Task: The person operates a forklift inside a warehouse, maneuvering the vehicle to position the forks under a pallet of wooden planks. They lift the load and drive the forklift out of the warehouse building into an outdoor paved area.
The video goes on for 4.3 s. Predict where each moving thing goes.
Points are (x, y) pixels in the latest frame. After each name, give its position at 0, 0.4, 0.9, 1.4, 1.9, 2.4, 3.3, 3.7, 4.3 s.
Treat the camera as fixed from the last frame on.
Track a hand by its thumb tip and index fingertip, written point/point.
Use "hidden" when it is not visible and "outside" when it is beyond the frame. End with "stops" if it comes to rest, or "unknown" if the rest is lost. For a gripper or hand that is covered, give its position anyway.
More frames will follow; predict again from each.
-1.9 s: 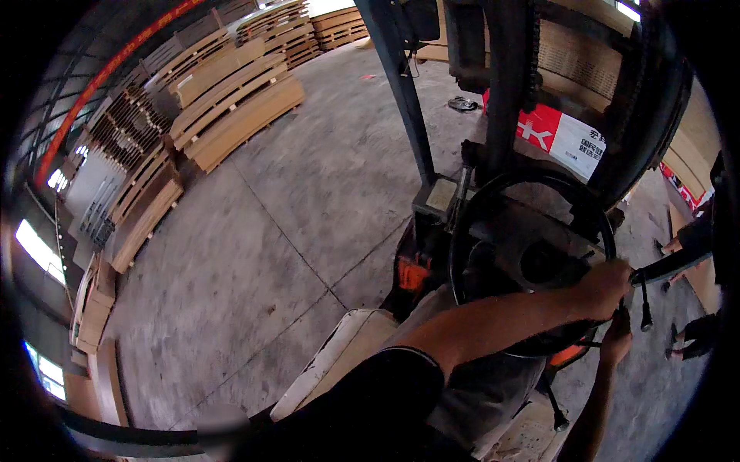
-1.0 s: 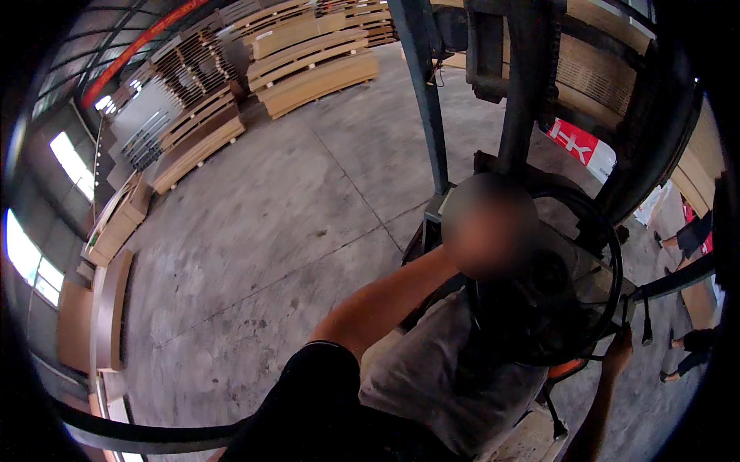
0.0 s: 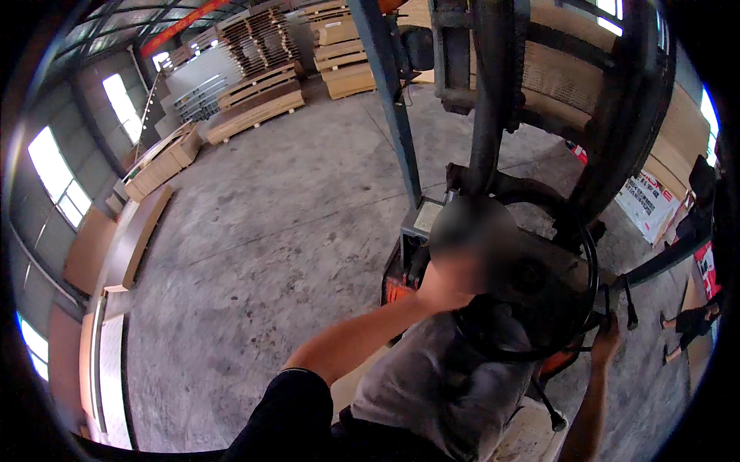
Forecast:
black steering wheel: (523, 275) (555, 379) (558, 421) (577, 444) (561, 429) (560, 433) (545, 406) (565, 401) (581, 371)
black bent control lever: hidden hidden (608, 334) (608, 334) (608, 334) (603, 337) (596, 340) (604, 331) (608, 305)
left hand: (475, 281)/(480, 268) (508, 451)/(518, 447) (635, 398)/(641, 387) outside (634, 357)/(636, 338) outside (509, 404)/(515, 389) (532, 401)/(541, 387) (623, 305)/(625, 288)
right hand: (606, 319)/(613, 308) (571, 447)/(581, 435) outside (608, 423)/(609, 423) (605, 428)/(607, 422) (633, 394)/(641, 385) (618, 400)/(625, 390) (627, 383)/(631, 373) (634, 346)/(638, 335)

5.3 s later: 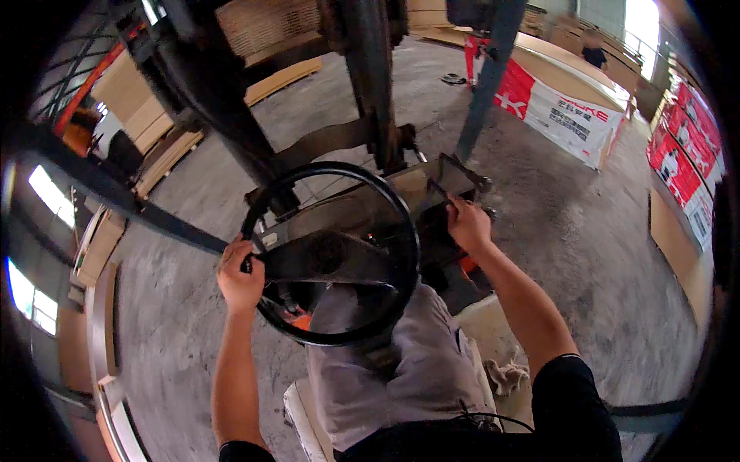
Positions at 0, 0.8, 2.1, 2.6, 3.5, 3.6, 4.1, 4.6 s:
black steering wheel: (330, 253) (328, 171) (303, 115) (291, 101) (271, 89) (270, 87) (279, 78) (279, 73)
black bent control lever: (442, 193) (409, 144) hidden hidden hidden hidden (318, 72) (313, 64)
left hand: (250, 259)/(249, 248) (275, 135)/(273, 128) (300, 81)/(300, 78) (287, 76)/(285, 74) (248, 92)/(247, 90) (254, 97)/(255, 95) (302, 72)/(303, 69) (293, 58)/(293, 56)
right hand: (451, 210)/(451, 194) (413, 142)/(415, 139) (359, 103)/(359, 100) (346, 93)/(347, 89) (310, 75)/(312, 72) (309, 74)/(311, 72) (315, 69)/(317, 67) (310, 62)/(311, 61)

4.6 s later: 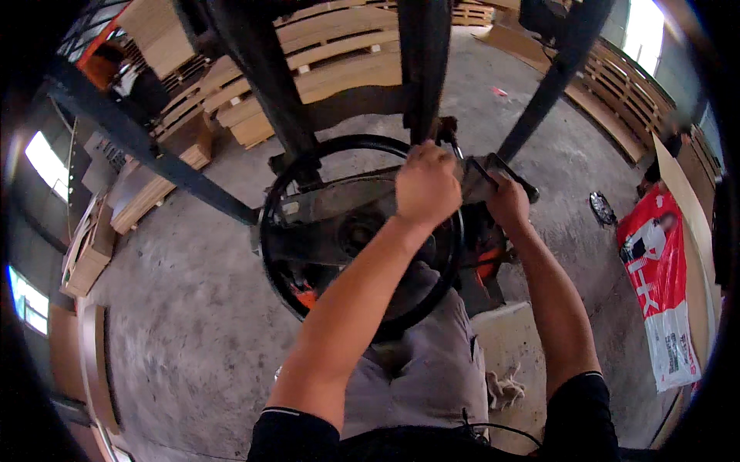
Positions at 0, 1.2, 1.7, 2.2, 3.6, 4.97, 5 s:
black steering wheel: (361, 236) (352, 111) (345, 136) (345, 132) (333, 154) (326, 158) (325, 158)
black bent control lever: (484, 174) (428, 84) (423, 91) (428, 96) (412, 85) (403, 89) (403, 88)
left hand: (447, 172)/(449, 158) (379, 159)/(382, 150) (365, 79)/(364, 69) (339, 188)/(341, 183) (327, 94)/(325, 87) (271, 140)/(267, 133) (269, 142)/(266, 136)
right hand: (488, 185)/(490, 174) (432, 86)/(433, 82) (430, 95)/(429, 90) (432, 101)/(434, 89) (415, 86)/(419, 81) (405, 92)/(411, 86) (405, 91)/(410, 85)

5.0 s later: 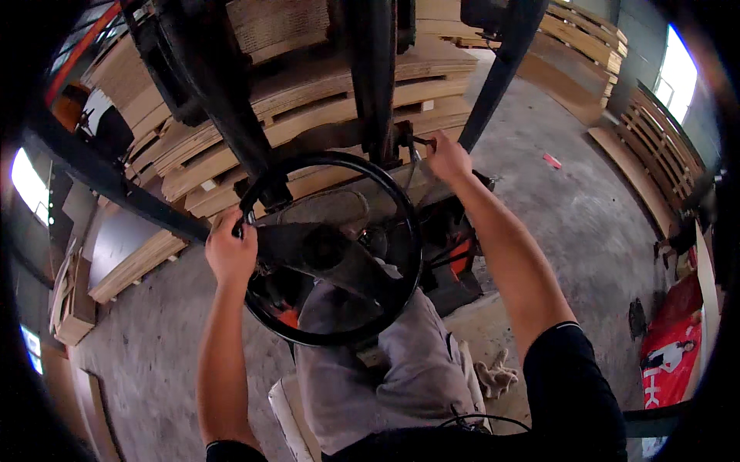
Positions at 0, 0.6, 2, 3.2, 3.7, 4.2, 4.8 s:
black steering wheel: (327, 248) (318, 238) (303, 238) (295, 240) (294, 236) (298, 238) (296, 244)
black bent control lever: (423, 142) (420, 139) (430, 173) (430, 173) (430, 173) (430, 173) (425, 190)
black bent control lever: (483, 180) (483, 180) (465, 167) (435, 126) (449, 153) (457, 168) (457, 168)
left hand: (244, 225)/(239, 213) (234, 230)/(231, 218) (216, 224)/(215, 210) (213, 211)/(209, 198) (218, 211)/(214, 198) (222, 208)/(218, 194) (210, 213)/(208, 199)
right hand: (429, 146)/(434, 138) (423, 144)/(428, 129) (465, 193)/(483, 172) (445, 129)/(452, 120) (464, 163)/(471, 152) (425, 195)/(435, 186) (434, 208)/(435, 195)

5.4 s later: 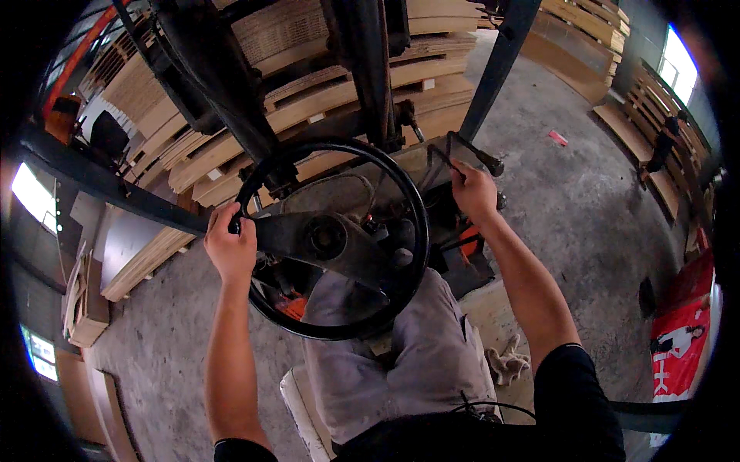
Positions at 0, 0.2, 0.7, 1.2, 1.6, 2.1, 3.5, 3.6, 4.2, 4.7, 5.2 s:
black steering wheel: (330, 238) (328, 239) (325, 238) (330, 237) (331, 238) (302, 239) (330, 239) stops
black bent control lever: (480, 155) (480, 155) (480, 155) (480, 155) (480, 155) hidden (471, 150) (464, 140) (458, 144) (458, 137) (481, 164)
left hand: (240, 218)/(236, 205) (239, 219)/(234, 206) (237, 219)/(232, 205) (240, 219)/(235, 205) (238, 218)/(234, 204) (223, 223)/(217, 210) (409, 414)/(376, 423) (494, 410)/(452, 429) (349, 206)/(381, 209) (343, 201)/(362, 184) (339, 219)/(350, 184)
right hand: (453, 171)/(453, 156) (451, 171)/(451, 158) (451, 170)/(450, 157) (454, 174)/(453, 161) (456, 174)/(457, 162) (470, 253)/(474, 249) (468, 127)/(476, 95) (462, 128)/(469, 95) (454, 145)/(462, 111) (451, 143)/(465, 110) (461, 150)/(476, 116)

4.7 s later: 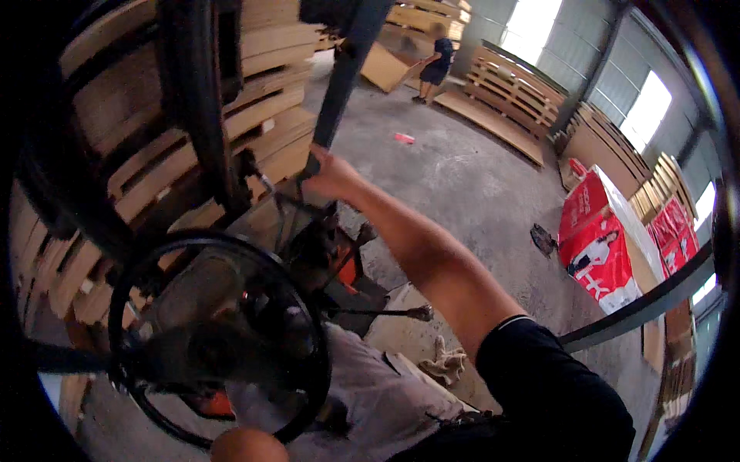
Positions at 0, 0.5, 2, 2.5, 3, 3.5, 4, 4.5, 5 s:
black steering wheel: (217, 344) (217, 344) (217, 344) (214, 361) (178, 364) (162, 348) (176, 351) (191, 367) (197, 364)
black bent control lever: (312, 176) (346, 195) (338, 196) (329, 205) hidden hidden hidden (302, 224) (302, 224)
left hand: (245, 368)/(254, 334) (251, 387)/(237, 336) (229, 363)/(91, 306) (308, 360)/(303, 341) (193, 346)/(178, 317) (142, 393)/(124, 372) (110, 365)/(103, 356) (114, 393)/(110, 385) (115, 392)/(112, 386)
right hand: (305, 183)/(312, 141) (316, 186)/(324, 144) (325, 196)/(337, 152) (306, 177)/(323, 138) (521, 243)/(534, 218) (657, 270)/(663, 276) (522, 279)/(524, 274) (363, 399)/(348, 388) (308, 263)/(304, 213)

